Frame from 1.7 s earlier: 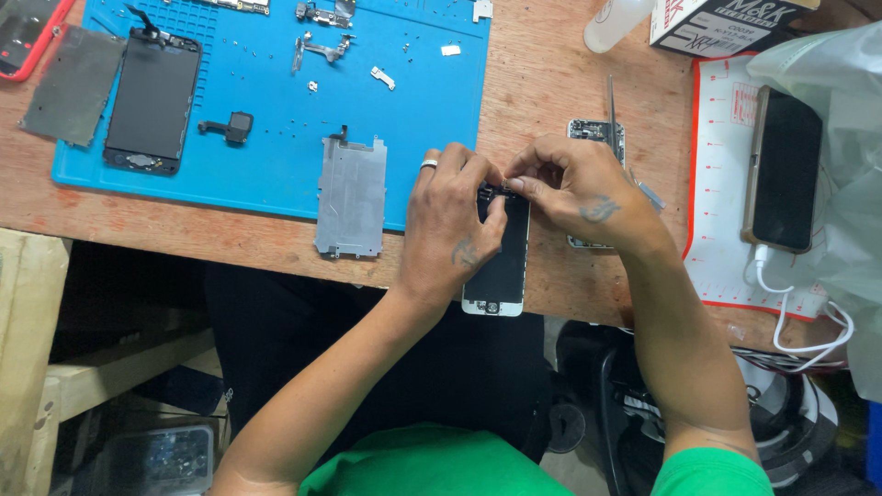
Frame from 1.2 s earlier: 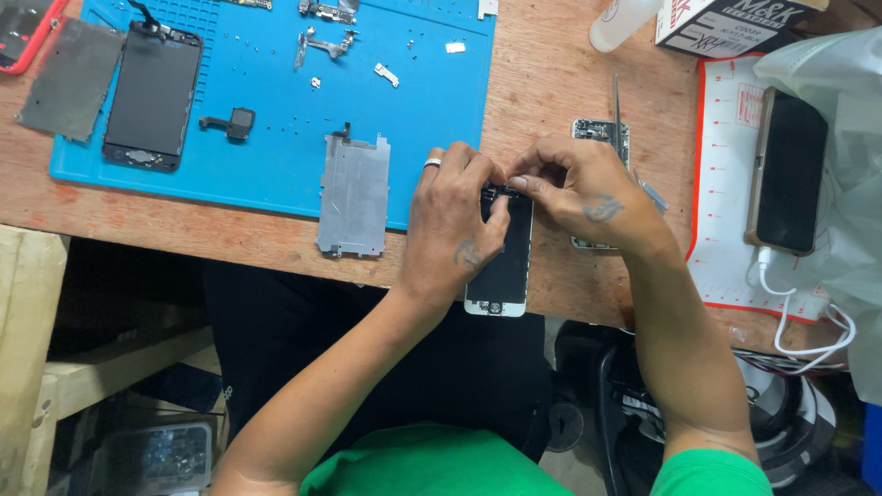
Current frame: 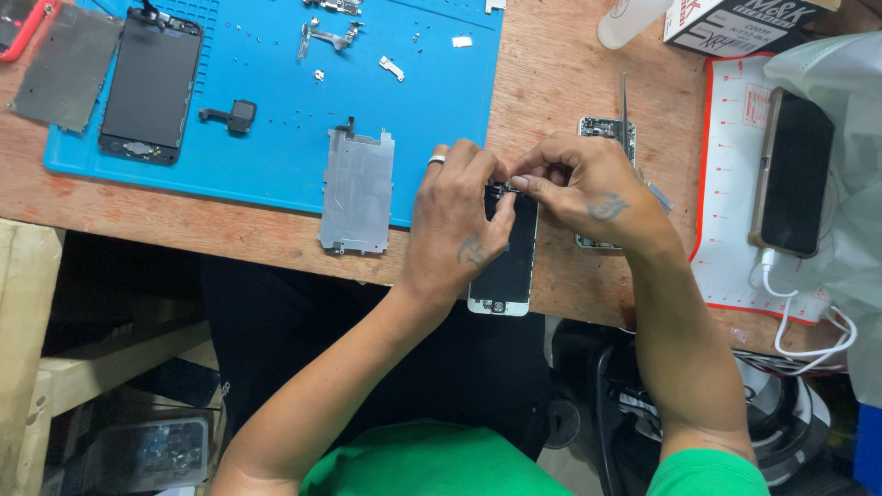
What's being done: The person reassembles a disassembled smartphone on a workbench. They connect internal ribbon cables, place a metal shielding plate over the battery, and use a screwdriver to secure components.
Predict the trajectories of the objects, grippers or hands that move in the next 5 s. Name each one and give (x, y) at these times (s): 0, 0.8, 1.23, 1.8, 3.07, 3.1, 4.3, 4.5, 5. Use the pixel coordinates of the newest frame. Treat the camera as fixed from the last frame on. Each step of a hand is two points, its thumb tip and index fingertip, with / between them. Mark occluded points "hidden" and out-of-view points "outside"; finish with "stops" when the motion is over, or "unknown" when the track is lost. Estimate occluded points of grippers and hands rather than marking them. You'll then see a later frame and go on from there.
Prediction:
left hand: (512, 199)/(500, 180) (514, 189)/(509, 177) (515, 188)/(513, 179) (514, 187)/(514, 176) (515, 186)/(515, 173) (515, 185)/(515, 173) (519, 189)/(517, 170) (521, 188)/(518, 171) (506, 188)/(506, 166)
right hand: (514, 185)/(516, 177) (528, 188)/(522, 171) (523, 186)/(523, 169) (531, 186)/(528, 162) (531, 181)/(528, 159) (531, 181)/(527, 159) (532, 182)/(529, 160) (531, 182)/(529, 159) (526, 188)/(526, 160)

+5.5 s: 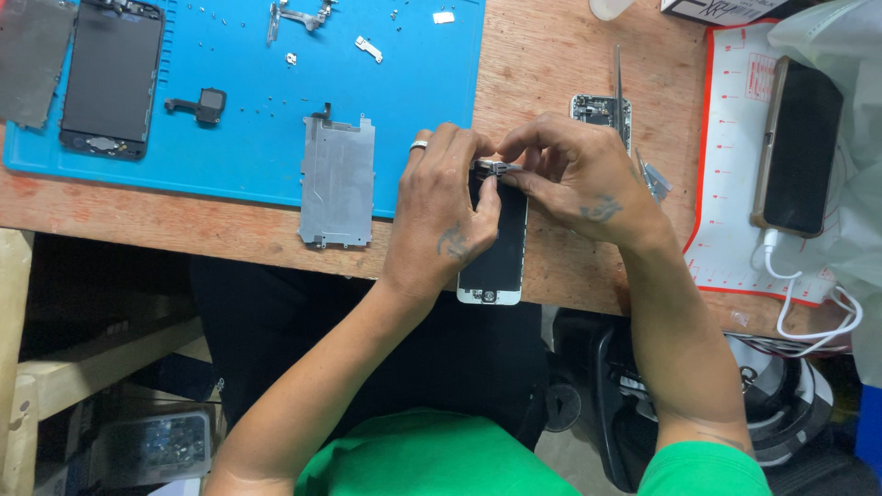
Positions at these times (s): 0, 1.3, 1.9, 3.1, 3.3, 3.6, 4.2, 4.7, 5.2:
small silver metal bracket: (504, 167) (502, 168) (496, 166) (504, 165) (503, 165) (503, 165) (528, 126) stops
left hand: (489, 183)/(488, 159) (485, 184)/(489, 161) (481, 185)/(484, 160) (497, 183)/(498, 162) (497, 181)/(498, 163) (496, 181)/(492, 166) (489, 187)/(491, 150) (501, 174)/(492, 150) (473, 199)/(467, 197)
right hand: (506, 176)/(507, 153) (510, 176)/(512, 149) (505, 176)/(505, 148) (516, 171)/(513, 143) (515, 171)/(512, 143) (516, 173)/(513, 137) (536, 125)/(542, 105) (551, 109)/(555, 97) (569, 72)/(574, 76)

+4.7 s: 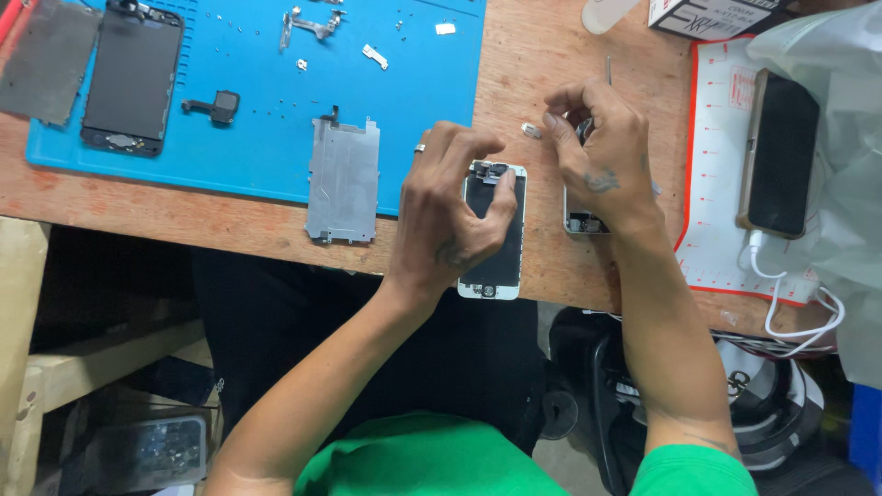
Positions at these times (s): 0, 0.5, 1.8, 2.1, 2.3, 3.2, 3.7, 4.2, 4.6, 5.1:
silver metal shield plate: (343, 180) (343, 180) (342, 178) (419, 228) (456, 251) (506, 242) (505, 238) stops
left hand: (503, 175)/(494, 151) (476, 199)/(470, 197) (383, 203)/(288, 150) (448, 258)/(366, 205) (478, 287)/(405, 235) (509, 311)/(469, 264) (503, 306)/(470, 260) (494, 297)/(468, 259) (494, 297)/(468, 260) (478, 178)/(478, 135)
right hand: (549, 114)/(553, 103) (567, 79)/(572, 84) (586, 64)/(595, 67) (591, 139)/(599, 135) (555, 214)/(570, 193) (534, 217)/(545, 177) stops

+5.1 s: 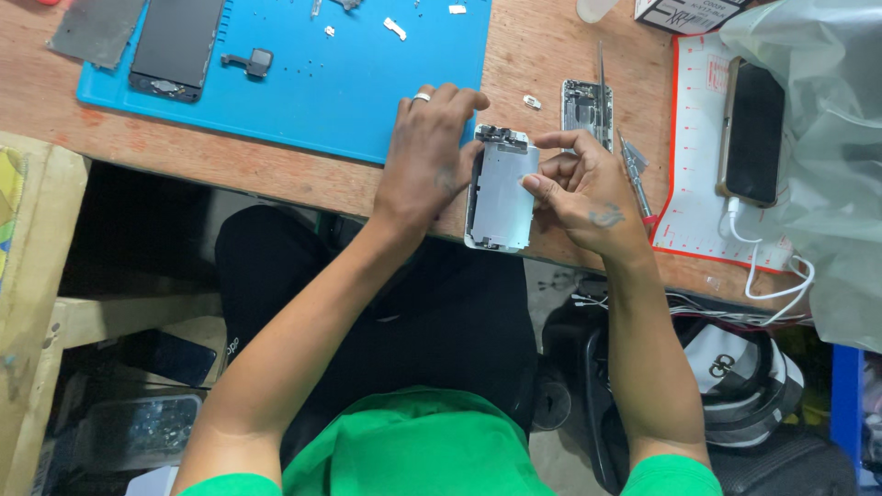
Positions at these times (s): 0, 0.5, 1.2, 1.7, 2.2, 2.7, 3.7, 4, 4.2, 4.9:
left hand: (481, 145)/(483, 104) (486, 138)/(486, 113) (494, 124)/(492, 118) (496, 125)/(493, 118) (494, 126)/(491, 119) (492, 126)/(490, 119) (456, 138)/(461, 121) (452, 142)/(455, 125) (451, 141)/(453, 127) (451, 148)/(456, 133)
right hand: (527, 179)/(538, 146) (529, 184)/(541, 149) (521, 177)/(530, 145) (525, 170)/(533, 141) (519, 171)/(527, 140) (515, 173)/(524, 140) (542, 107)/(546, 90) (533, 116)/(537, 98) (531, 115)/(536, 105) (538, 122)/(544, 116)

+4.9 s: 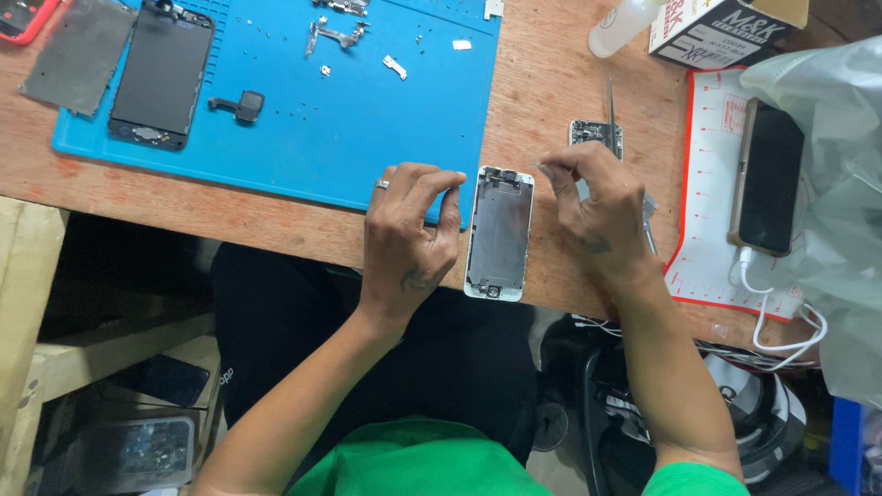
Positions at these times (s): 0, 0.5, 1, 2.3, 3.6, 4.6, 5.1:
small silver metal bracket: (542, 164) (511, 174) (507, 173) (517, 174) (514, 174) (514, 175) (521, 177)
left hand: (452, 196)/(457, 182) (454, 195)/(456, 180) (452, 194)/(457, 179) (463, 203)/(464, 190) (498, 251)/(497, 218) (496, 216)/(495, 191) (518, 182)/(518, 175)
right hand: (544, 164)/(551, 159) (524, 183)/(526, 173) (518, 184)/(521, 176) (534, 187)/(529, 178) (531, 187)/(525, 177) (528, 187)/(532, 174) (530, 185)/(547, 157)

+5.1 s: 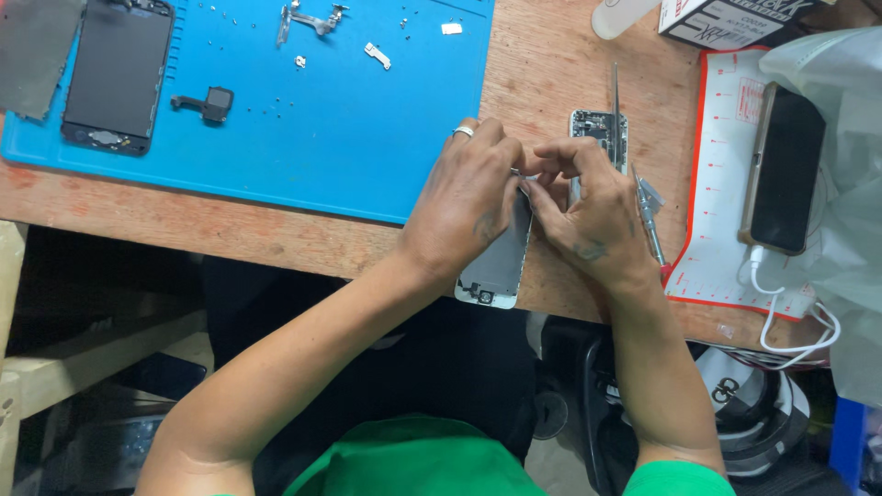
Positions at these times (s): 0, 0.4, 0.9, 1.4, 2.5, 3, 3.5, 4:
small silver metal bracket: (517, 174) (520, 177) (519, 177) (511, 178) (505, 183) (499, 181) (499, 176) hidden
left hand: (514, 178)/(514, 170) (514, 177)/(508, 173) (509, 176)/(506, 174) (508, 181)/(505, 176) (482, 227)/(503, 190) (476, 231)/(500, 182) (480, 226)/(495, 177) (498, 213)/(506, 176)
right hand: (527, 180)/(545, 151) (545, 172)/(557, 147) (534, 177)/(547, 154) (522, 174)/(536, 152) (518, 183)/(528, 156) (510, 177)/(521, 152) (510, 174)/(521, 153) (517, 171)/(524, 152)

